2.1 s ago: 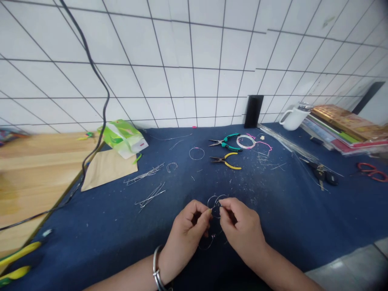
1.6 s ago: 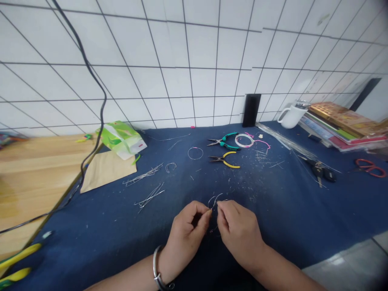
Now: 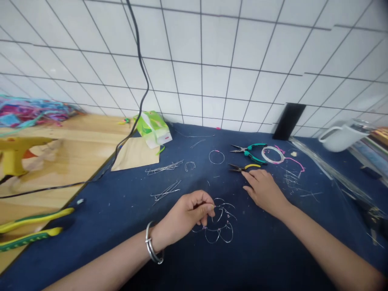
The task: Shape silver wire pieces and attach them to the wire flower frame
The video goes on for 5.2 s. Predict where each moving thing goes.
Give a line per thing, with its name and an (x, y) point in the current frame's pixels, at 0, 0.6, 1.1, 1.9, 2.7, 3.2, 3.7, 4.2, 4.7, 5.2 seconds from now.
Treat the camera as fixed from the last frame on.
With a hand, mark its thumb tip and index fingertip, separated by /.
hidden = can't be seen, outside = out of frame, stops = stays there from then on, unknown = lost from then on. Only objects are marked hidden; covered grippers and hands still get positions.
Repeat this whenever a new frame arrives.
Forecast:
silver wire flower frame: (217, 221) (214, 215) (215, 217) (214, 213) (218, 220) (221, 222) (221, 226) (221, 226) (222, 231) (221, 241)
small yellow-handled pliers: (244, 170) (246, 183) (237, 203) (243, 188) stops
left hand: (213, 205)/(214, 210) (211, 203)/(212, 204) (211, 206)/(211, 206) (211, 203)/(209, 202) (214, 215)/(217, 210) (216, 210)/(217, 209) (218, 213)/(216, 209) (217, 211)/(217, 207) (219, 217)/(218, 213) (217, 215)/(216, 213)
right hand: (247, 185)/(243, 172) (248, 186)/(246, 181) (238, 213)/(232, 198) (244, 197)/(241, 185) (236, 221)/(224, 215) (237, 224)/(225, 216) (237, 226)/(226, 216) (237, 227)/(228, 218) (235, 229)/(226, 219) (238, 238)/(223, 227)

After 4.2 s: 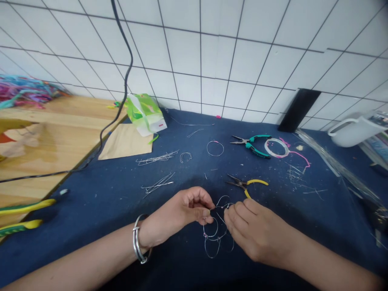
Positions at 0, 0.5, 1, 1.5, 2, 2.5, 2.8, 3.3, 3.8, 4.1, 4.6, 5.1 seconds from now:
silver wire flower frame: (216, 226) (216, 234) (215, 246) (206, 224) (204, 219) (207, 220) (204, 217) (208, 220) (210, 229) (209, 231) (205, 235) (205, 232)
small yellow-handled pliers: (245, 185) (245, 185) (245, 185) (245, 186) (265, 178) (250, 185) (246, 188) (234, 212) (236, 218) stops
left hand: (212, 210)/(212, 206) (214, 218)/(214, 212) (212, 215)/(212, 212) (202, 204)/(206, 204) (202, 199)/(205, 200) (202, 200)/(207, 201) (198, 198)/(202, 201) (200, 204)/(206, 212) (205, 211)/(208, 216) (204, 211)/(210, 215) (206, 214)/(212, 216) (212, 216)/(212, 213)
right hand: (234, 229)/(225, 217) (232, 232)/(223, 219) (235, 245)/(218, 231) (245, 192)/(241, 176) (266, 178)/(263, 159) (237, 189)/(250, 185) (247, 193)/(235, 180) (233, 219)/(227, 221) (236, 229)/(235, 234) (235, 228)/(235, 234) (234, 230)/(231, 236) (235, 226)/(242, 236)

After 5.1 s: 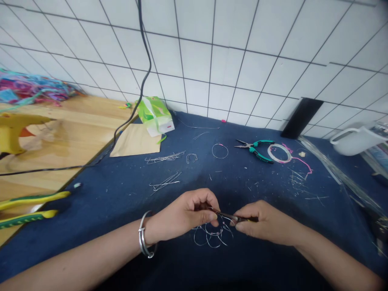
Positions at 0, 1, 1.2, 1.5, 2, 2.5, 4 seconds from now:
silver wire flower frame: (212, 229) (211, 229) (211, 231) (210, 230) (209, 216) (208, 225) (209, 229)
small yellow-handled pliers: (238, 218) (238, 218) (238, 219) (238, 218) (237, 227) (233, 229) (234, 233)
left hand: (218, 214)/(219, 212) (217, 216)/(216, 215) (217, 216)/(216, 213) (216, 213)/(215, 210) (207, 204)/(210, 200) (208, 212)/(210, 210) (210, 215)/(211, 213)
right hand: (239, 226)/(246, 235) (239, 225)/(249, 235) (239, 227)/(242, 235) (238, 226)/(233, 230) (238, 232)/(239, 249) (229, 235)/(229, 251) (231, 237)/(228, 250)

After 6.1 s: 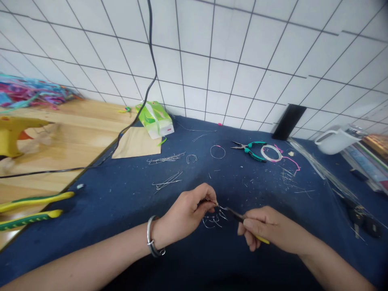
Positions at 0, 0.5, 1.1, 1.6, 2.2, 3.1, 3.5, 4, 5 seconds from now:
silver wire flower frame: (212, 215) (216, 226) (215, 228) (214, 233) (214, 245) (214, 228) (219, 222) (221, 228) (215, 219)
small yellow-handled pliers: (244, 220) (239, 223) (240, 222) (239, 220) (239, 216) (240, 221) (240, 202) (240, 203) (254, 193)
left hand: (210, 203)/(216, 204) (212, 210)/(219, 212) (217, 212)/(218, 212) (220, 210)/(219, 213) (224, 216)/(220, 218) (217, 214)/(220, 213) (220, 209)/(221, 207) (221, 216)/(224, 216) (217, 202)/(218, 204)
right hand: (243, 221)/(241, 237) (238, 224)/(239, 241) (239, 225)/(247, 242) (236, 224)/(243, 235) (237, 222)/(238, 208) (239, 225)/(245, 234) (240, 213)/(232, 210) (235, 220)/(238, 234) (251, 195)/(250, 193)

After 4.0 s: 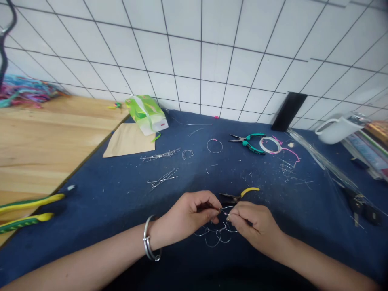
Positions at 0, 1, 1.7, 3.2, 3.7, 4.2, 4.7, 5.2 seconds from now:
silver wire flower frame: (218, 225) (211, 216) (211, 216) (216, 221) stops
small yellow-handled pliers: (238, 198) (253, 187) (241, 201) (240, 210) stops
left hand: (218, 212)/(221, 212) (213, 198)/(215, 200) (212, 200)/(213, 199) (213, 207)/(216, 205) (212, 209)/(217, 206) (214, 214)/(217, 210) (215, 214)/(216, 209) (217, 211)/(214, 205)
right hand: (232, 216)/(236, 230) (249, 189)/(249, 187) (240, 199)/(239, 200) (239, 208)/(241, 209) (240, 207)/(243, 208) (240, 208)/(244, 212) stops

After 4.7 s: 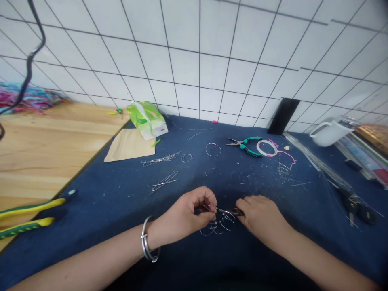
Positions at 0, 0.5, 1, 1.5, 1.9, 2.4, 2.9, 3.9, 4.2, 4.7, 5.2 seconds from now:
silver wire flower frame: (215, 221) (215, 223) (217, 228) (219, 231) (219, 232) (220, 230) (218, 230) (221, 230) (220, 229) (220, 229) (219, 225)
right hand: (239, 211)/(242, 213) (240, 211)/(242, 213) (236, 213)/(238, 210) (232, 214)/(237, 213) (230, 214)/(237, 214) (231, 217)/(238, 214) (230, 217)/(237, 215) (235, 214)/(238, 215) (234, 214)/(239, 215) (237, 213)/(239, 214) (237, 211)/(240, 209)

